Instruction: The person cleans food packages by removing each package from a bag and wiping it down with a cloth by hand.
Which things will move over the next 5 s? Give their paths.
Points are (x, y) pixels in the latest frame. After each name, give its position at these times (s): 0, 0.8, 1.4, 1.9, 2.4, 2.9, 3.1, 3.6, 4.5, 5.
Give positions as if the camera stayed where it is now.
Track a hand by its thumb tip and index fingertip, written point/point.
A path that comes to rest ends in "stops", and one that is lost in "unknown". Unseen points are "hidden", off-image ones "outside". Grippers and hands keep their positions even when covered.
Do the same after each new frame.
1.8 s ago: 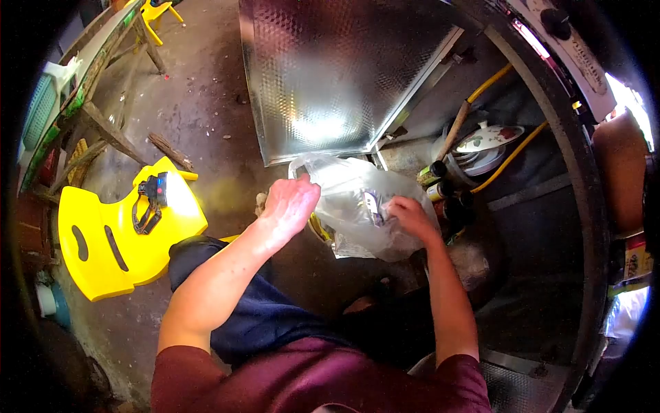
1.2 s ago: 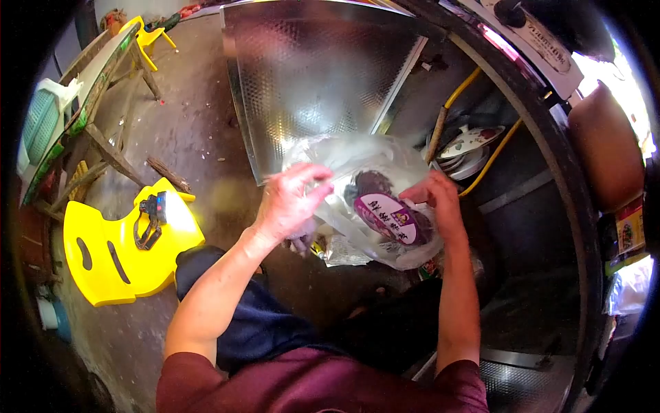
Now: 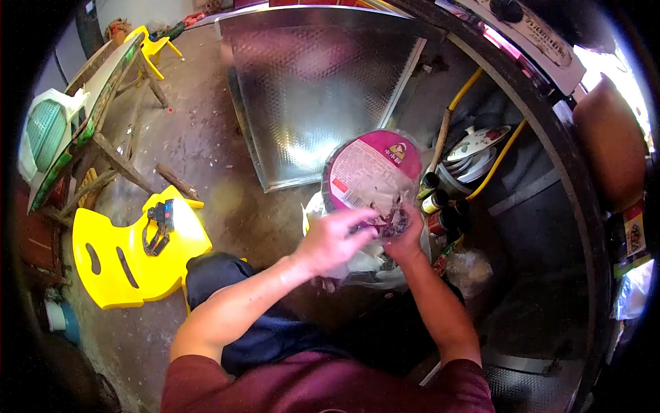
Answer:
round purple seaweed package: (373, 178) (355, 197) (341, 205) (259, 203) (311, 219) (342, 203) (348, 197) (320, 192) (349, 195) (345, 236)
pinkish-brown cloth: (332, 274) (353, 190) (294, 245) (235, 262) (252, 286) (303, 285) (259, 269) (307, 221) (356, 266) (328, 188)
left hand: (369, 234)/(373, 216) (339, 187)/(345, 173) (295, 213)/(302, 188) (226, 237)/(223, 211) (292, 276)/(305, 262) (304, 263)/(303, 245) (233, 209)/(227, 205) (336, 244)/(345, 214) (334, 298)/(350, 289) (341, 227)/(328, 199)
right hand: (404, 202)/(385, 192) (387, 204)/(369, 198) (387, 199)/(370, 199) (341, 220)/(337, 210) (364, 230)/(325, 213) (383, 222)/(365, 206) (387, 223)/(368, 203) (358, 239)/(346, 204) (380, 222)/(372, 208) (358, 255)/(349, 216)

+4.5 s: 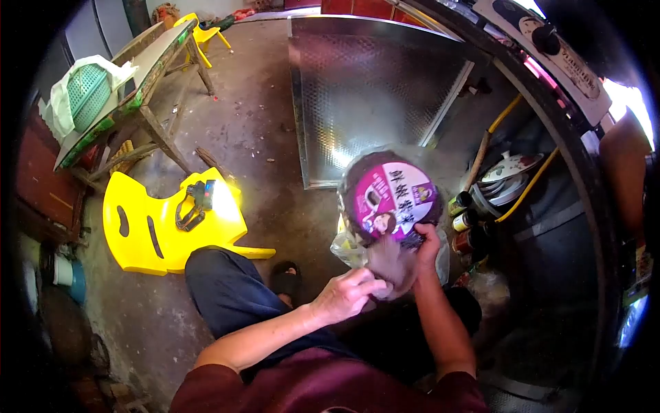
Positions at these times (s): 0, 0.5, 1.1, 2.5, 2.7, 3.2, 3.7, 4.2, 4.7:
round purple seaweed package: (392, 198) (387, 237) (389, 219) (374, 225) (369, 201) (375, 219) (389, 215) (398, 210) (344, 203)
pinkish-brown cloth: (390, 265) (377, 187) (283, 161) (315, 243) (325, 235) (318, 211) (336, 239) (341, 273) (333, 269)
left hand: (364, 293)/(381, 286) (385, 224)/(376, 197) (303, 173)/(303, 168) (338, 231)/(332, 198) (348, 239)/(351, 217) (327, 195)/(326, 187) (332, 210)/(326, 195) (343, 245)/(331, 227) (336, 231)/(327, 209)
right hand: (417, 227)/(410, 214) (395, 254)/(390, 217) (426, 239)/(415, 216) (409, 229)/(411, 208) (401, 240)/(403, 205) (420, 225)/(395, 218) (439, 225)/(417, 219) (446, 219)/(427, 208) (459, 211)/(459, 202)

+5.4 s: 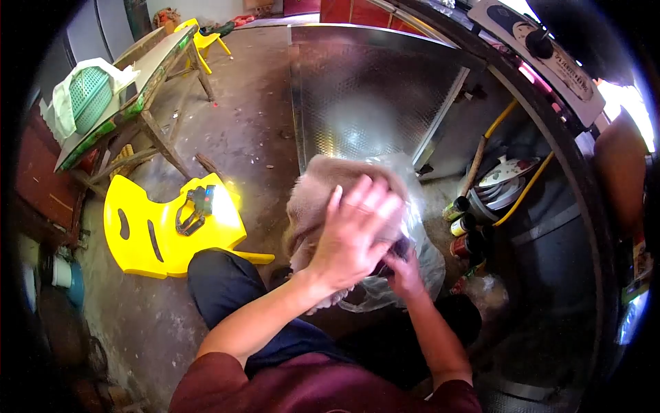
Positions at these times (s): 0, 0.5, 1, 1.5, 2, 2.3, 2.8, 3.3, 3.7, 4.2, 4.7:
large translucent plastic bag: (412, 263) (412, 263) (412, 263) (412, 263) (412, 263) (394, 263) (380, 229) (353, 215) (340, 243) (359, 228) (383, 215)
round purple seaweed package: (390, 246) (376, 231) (419, 202) (536, 293) (492, 329) stops
pinkish-brown cloth: (335, 206) (300, 210) (353, 261) (406, 256) (299, 232) (297, 237) (292, 246) (300, 231) (295, 247) (289, 265) (302, 233)
left hand: (380, 236)/(394, 201) (285, 179)/(291, 175) (355, 266)/(354, 260) (401, 238)/(398, 227) (352, 257)/(344, 250) (362, 291)/(361, 286) (299, 217)/(300, 190) (308, 193)/(311, 188) (294, 239)/(294, 237) (313, 215)/(313, 212) (319, 193)/(314, 177)
right hand: (383, 252)/(384, 231) (405, 248)/(404, 224) (440, 225)/(436, 212) (530, 298)/(543, 299) (502, 292)/(504, 290) (421, 282)/(423, 248) (441, 221)/(435, 217) (403, 239)/(405, 217) (387, 268)/(376, 260) (407, 251)/(402, 238) (443, 224)/(455, 192)

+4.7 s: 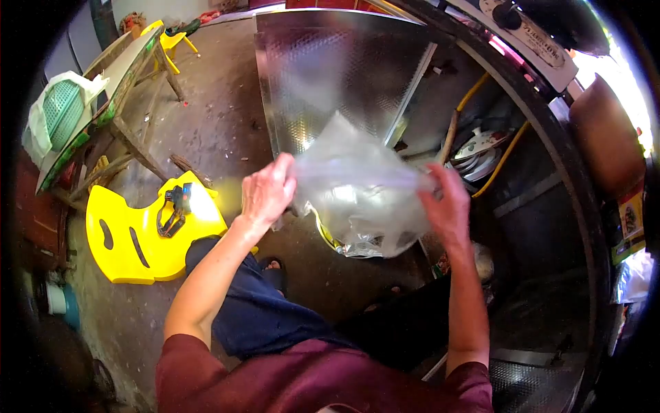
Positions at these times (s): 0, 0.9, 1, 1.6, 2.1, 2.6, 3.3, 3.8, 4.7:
large translucent plastic bag: (359, 191) (389, 215) (393, 228) (384, 234) (387, 238) (395, 233) (371, 229) (372, 223) (384, 221)
pinkish-brown cloth: (280, 219) (267, 247) (300, 252) (294, 253) (324, 248) (331, 254) (321, 240) (317, 242) (325, 236)
clear bag of pale food: (482, 263) (482, 263) (482, 263) (482, 263) (482, 263) (482, 264) (448, 227) (368, 217) (367, 212)
left hand: (293, 177)/(288, 161) (336, 223)/(310, 189) (332, 215)/(315, 187) (319, 204)/(323, 202) (346, 210)/(344, 221) (349, 217)/(349, 228) (342, 198)/(342, 209) (332, 198)/(334, 201) (334, 192)/(342, 199)
right hand: (421, 196)/(430, 164) (440, 189)/(430, 182) (447, 192)/(431, 186) (428, 216)/(423, 208) (466, 229)/(479, 214) (477, 266)/(487, 259) (484, 214)/(483, 199) (426, 212)/(427, 209) (475, 249)/(480, 250)

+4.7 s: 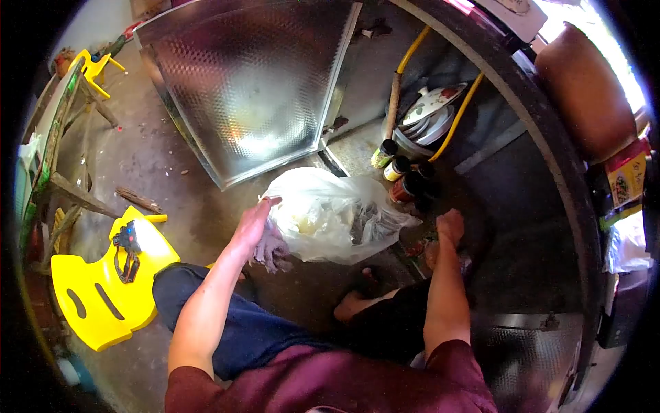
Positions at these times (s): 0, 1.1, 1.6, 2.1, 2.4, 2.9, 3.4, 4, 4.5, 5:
large translucent plastic bag: (330, 217) (314, 224) (324, 223) (340, 214) (340, 213) (336, 214) (333, 214) (333, 216) (327, 214) (335, 208)
round purple seaweed package: (464, 264) (464, 264) (464, 264) (456, 269) (455, 264) (469, 258) (460, 244) (429, 197) (318, 254) (331, 237)
pinkish-brown cloth: (271, 248) (265, 247) (274, 255) (281, 252) (278, 254) (275, 255) (272, 257) (282, 248) (281, 253) (287, 245)
clear bag of pale food: (307, 215) (276, 226) (308, 228) (333, 214) (334, 211) (331, 214) (325, 214) (316, 218) (310, 213) (322, 199)
green and yellow packet: (425, 240) (309, 197) (312, 209) (344, 187) (344, 188) (341, 188) (342, 190) (337, 191) (347, 183) (348, 173)
left hand: (268, 198)/(280, 202) (259, 196)/(269, 193) (280, 209)/(286, 204) (287, 210)/(292, 211) (283, 214)/(289, 219) (279, 212)/(285, 216) (279, 215)/(285, 218) (280, 202)/(289, 197) (286, 209)/(292, 200) (287, 207)/(293, 197)
right hand: (441, 218)/(447, 218) (351, 195)/(343, 189) (346, 223)/(340, 206) (456, 246)/(465, 246) (453, 249)/(462, 250) (494, 259)/(488, 256) (447, 255)/(460, 243) (453, 210)/(448, 197) (337, 261)/(325, 249) (427, 241)/(431, 243)

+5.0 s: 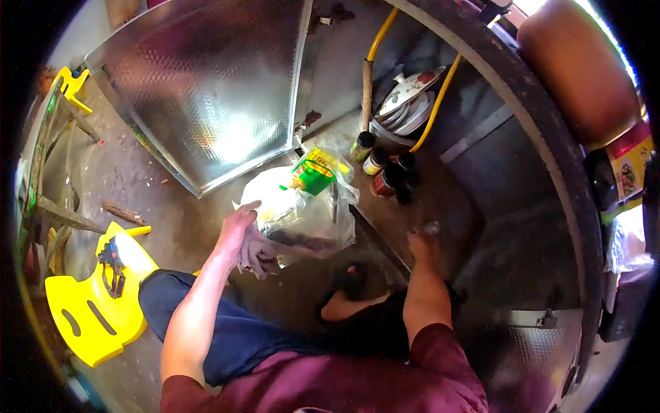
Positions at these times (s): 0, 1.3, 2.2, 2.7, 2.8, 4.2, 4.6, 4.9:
large translucent plastic bag: (304, 212) (290, 216) (286, 212) (289, 231) (286, 229) (278, 247) (271, 239) (261, 255)
round purple seaweed package: (304, 241) (286, 253) (278, 252) (300, 256) (294, 254) hidden hidden hidden
pinkish-brown cloth: (257, 253) (242, 260) (198, 258) (234, 233) (219, 239) hidden (246, 261) (209, 266)
clear bag of pale food: (280, 206) (263, 207) hidden hidden hidden hidden hidden hidden
green and yellow packet: (316, 172) (299, 178) (313, 191) hidden hidden hidden hidden hidden
left hand: (253, 214)/(260, 203) (243, 232)/(244, 214) (195, 207)/(196, 203) (251, 192)/(234, 163) (263, 229)/(242, 172) (296, 222)/(290, 207) (261, 196)/(267, 185) (207, 185)/(235, 199)
right hand: (414, 236)/(418, 237) (349, 199)/(355, 196) (392, 150)/(389, 148) (287, 188)/(288, 186) (279, 183)/(279, 184) (266, 220)/(269, 203) (276, 200)/(275, 185) (291, 171)/(283, 190)

